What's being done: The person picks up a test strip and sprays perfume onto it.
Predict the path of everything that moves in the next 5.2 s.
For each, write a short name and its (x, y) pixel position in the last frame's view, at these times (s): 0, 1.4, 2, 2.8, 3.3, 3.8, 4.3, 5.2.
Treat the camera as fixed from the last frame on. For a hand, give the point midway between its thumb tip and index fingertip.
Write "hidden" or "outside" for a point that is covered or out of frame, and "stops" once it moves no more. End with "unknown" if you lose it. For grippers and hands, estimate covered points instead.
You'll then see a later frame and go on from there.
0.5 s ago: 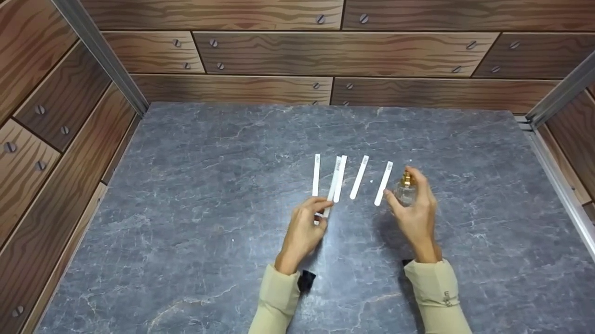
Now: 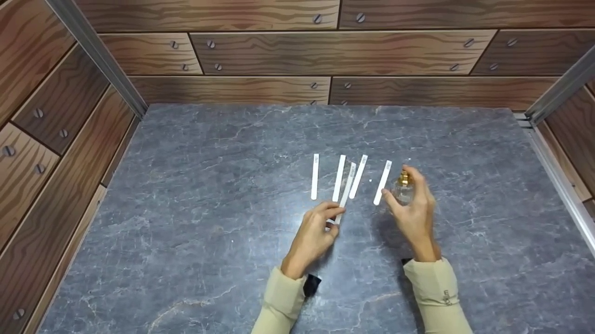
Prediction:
white paper test strip: (346, 192) (353, 194) (342, 185) (336, 182) (334, 178) (325, 176) (310, 176) (295, 180)
left hand: (347, 219) (355, 221) (347, 212) (340, 207) (337, 201) (330, 196) (320, 192) (309, 193)
right hand: (399, 183) (398, 184) (403, 182) (403, 182) (402, 182) (403, 181) (402, 182) (411, 184)

